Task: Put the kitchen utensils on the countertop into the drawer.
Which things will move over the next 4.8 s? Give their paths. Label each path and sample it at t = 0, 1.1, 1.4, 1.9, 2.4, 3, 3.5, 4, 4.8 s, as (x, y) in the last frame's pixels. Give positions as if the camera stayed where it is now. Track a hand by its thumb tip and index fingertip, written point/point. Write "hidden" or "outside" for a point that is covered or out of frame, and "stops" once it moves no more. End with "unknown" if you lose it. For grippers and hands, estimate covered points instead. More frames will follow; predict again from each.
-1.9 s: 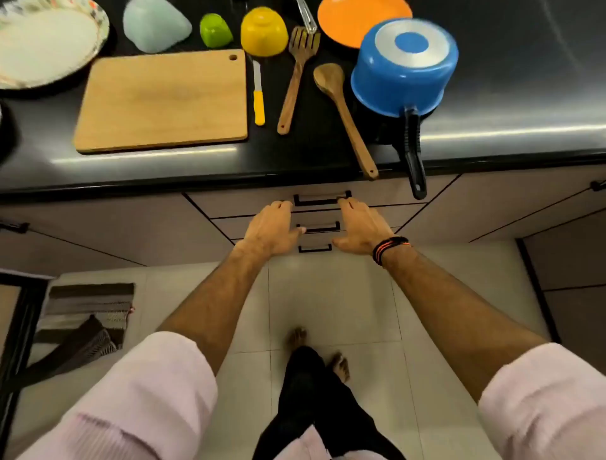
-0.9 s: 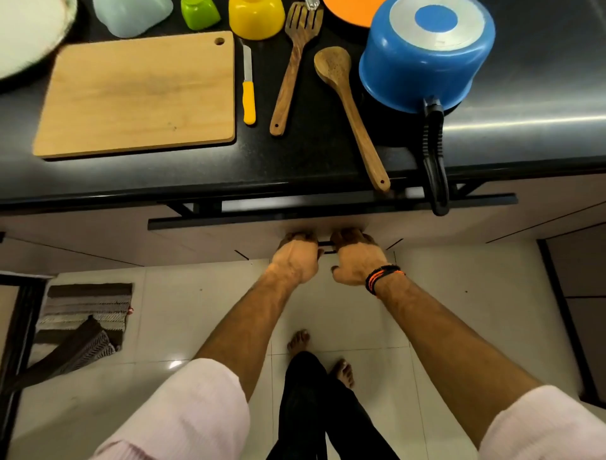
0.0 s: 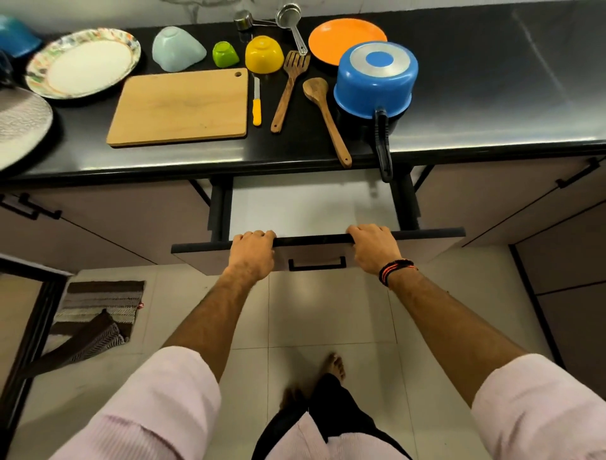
shallow upper drawer with black handle: (315, 223) (321, 267) stops
wooden slotted spatula: (288, 89) (288, 89) (288, 89) (288, 89) (288, 89) (291, 86) (274, 104) (251, 237) (243, 236)
wooden spoon: (328, 120) (328, 120) (328, 120) (328, 120) (328, 120) (330, 124) (335, 158) (322, 243) (293, 241)
left hand: (272, 247)/(271, 234) (272, 348)/(273, 333) (273, 348)/(272, 334) (286, 303)/(269, 293) (283, 133)/(269, 129) (295, 100)/(281, 91) (279, 108)/(275, 118) (255, 237)/(250, 248) (241, 227)/(231, 237)
right hand: (357, 245)/(351, 233) (370, 340)/(362, 329) (368, 341)/(361, 331) (344, 298)/(357, 283) (330, 136)/(336, 130) (323, 111)/(332, 109) (323, 142)/(328, 142) (312, 235)/(317, 232) (279, 226)/(285, 226)

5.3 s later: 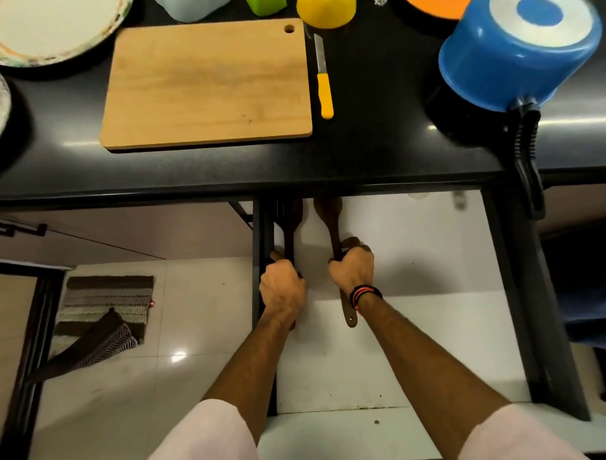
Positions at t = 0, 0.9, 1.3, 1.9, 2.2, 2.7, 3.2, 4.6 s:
wooden spoon: (338, 256) (327, 248) stops
small green bowl: (266, 6) (266, 6) (266, 6) (266, 6) outside outside (361, 156) (362, 235)
yellow bowl: (326, 10) (326, 10) (326, 10) (326, 10) outside outside (447, 149) (408, 232)
left hand: (294, 275)/(280, 270) (309, 282)/(283, 260) (314, 217)/(292, 202) (277, 11)/outside (285, 10)/outside (287, 4)/outside (383, 186)/(358, 128) (370, 253)/(358, 210)
right hand: (334, 264)/(337, 250) (337, 272)/(353, 252) (376, 219)/(380, 205) (338, 22)/outside (304, 7)/outside (314, 12)/outside (428, 188)/(475, 108) (396, 257)/(427, 205)

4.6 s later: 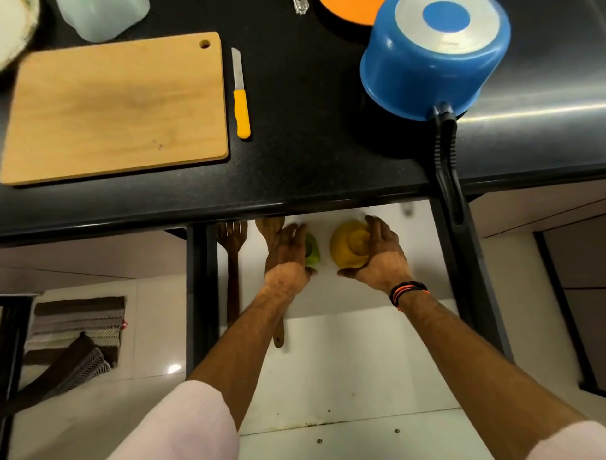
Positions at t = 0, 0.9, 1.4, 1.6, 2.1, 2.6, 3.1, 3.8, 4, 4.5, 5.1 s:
pale blue bowl: (102, 17) (102, 17) (89, 4) (98, 6) outside (223, 105) (417, 315) (415, 299) (416, 298) (419, 306) (423, 305)
left hand: (315, 269)/(301, 225) (117, 119)/(79, 96) (88, 84)/(57, 63) (89, 86)/(57, 63) (93, 90)/(62, 67) (199, 192)/(187, 168) (357, 356)/(338, 313) (351, 346)/(338, 315) (350, 348)/(338, 318) (344, 345)/(323, 304) (298, 208)/(271, 179)
right hand: (339, 272)/(369, 217) (157, 89)/(171, 54) (73, 26)/outside (66, 26)/outside (59, 16)/outside (188, 152)/(260, 68) (403, 356)/(453, 300) (389, 315)/(447, 290) (387, 315)/(449, 292) (412, 342)/(449, 304) (371, 180)/(384, 161)

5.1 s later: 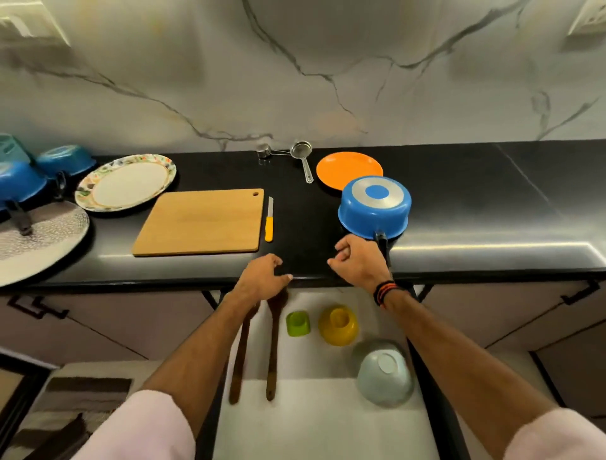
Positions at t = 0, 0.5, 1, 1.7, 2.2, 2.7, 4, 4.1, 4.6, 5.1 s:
steel measuring cup: (266, 151) (266, 151) (266, 152) (265, 149) (278, 211) (260, 360) (253, 398) stops
steel tea strainer: (303, 156) (303, 156) (302, 157) (304, 157) (315, 208) (328, 367) (299, 394) (297, 397) (309, 393) (306, 398)
left hand: (292, 276)/(280, 262) (276, 184)/(272, 177) (290, 162)/(289, 156) (278, 163)/(275, 157) (272, 201)/(269, 195) (251, 374)/(256, 362) (247, 456)/(257, 437) (249, 459)/(259, 435) outside/(257, 434) (254, 459)/(257, 431)
right hand: (329, 262)/(336, 254) (299, 178)/(309, 168) (300, 166)/(305, 160) (301, 167)/(306, 166) (310, 223)/(319, 230) (326, 391)/(338, 397) (292, 419)/(302, 416) (292, 422)/(300, 424) (312, 422)/(309, 413) (308, 440)/(308, 426)

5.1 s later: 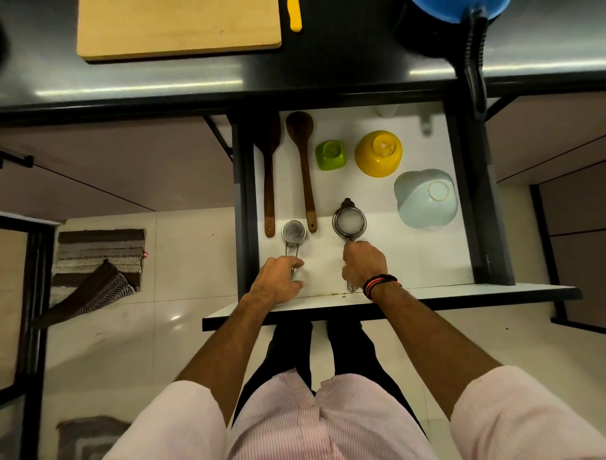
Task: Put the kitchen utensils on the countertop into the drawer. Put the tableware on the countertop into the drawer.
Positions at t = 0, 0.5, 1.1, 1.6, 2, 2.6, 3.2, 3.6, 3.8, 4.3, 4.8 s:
shallow upper drawer with black handle: (366, 211) (366, 211) (372, 223) (380, 230) (377, 199) (368, 154) (361, 135) (359, 125) stops
deep middle drawer with black handle: hidden hidden hidden hidden hidden hidden (362, 143) (362, 143) (362, 143) (362, 143) (343, 159)
left hand: (304, 283)/(300, 262) (312, 276)/(303, 262) (353, 312)/(328, 308) (346, 366)/(327, 305) (339, 317)/(322, 254) (332, 185)/(285, 153) (317, 74)/(305, 96) (316, 76)/(309, 88) (317, 74)/(311, 87) (341, 188)/(323, 160) (341, 187)/(331, 165)
right hand: (352, 265)/(350, 254) (357, 267)/(360, 260) (417, 309)/(432, 301) (440, 363)/(454, 296) (435, 317)/(447, 246) (408, 161)/(462, 151) (409, 73)/(420, 107) (403, 74)/(406, 81) (404, 74)/(406, 80) (382, 183)/(385, 154) (349, 189)/(342, 166)

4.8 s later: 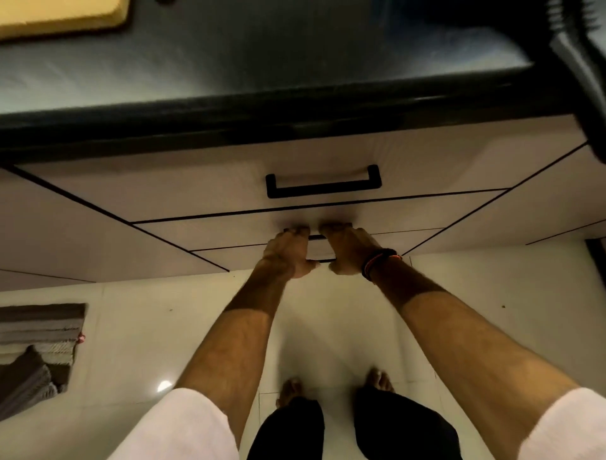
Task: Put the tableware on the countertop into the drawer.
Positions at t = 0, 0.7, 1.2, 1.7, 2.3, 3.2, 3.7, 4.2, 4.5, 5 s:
deep middle drawer with black handle: (317, 226) (321, 244) (326, 250) (330, 265) (330, 275) (325, 274) (325, 274) (325, 274) (325, 274) hidden
left hand: (319, 264)/(305, 230) (320, 288)/(310, 271) (250, 301)/(254, 284) (246, 398)/(250, 366) outside outside unknown
right hand: (332, 266)/(322, 231) (325, 298)/(329, 273) (375, 288)/(371, 276) (412, 375)/(401, 357) outside outside unknown

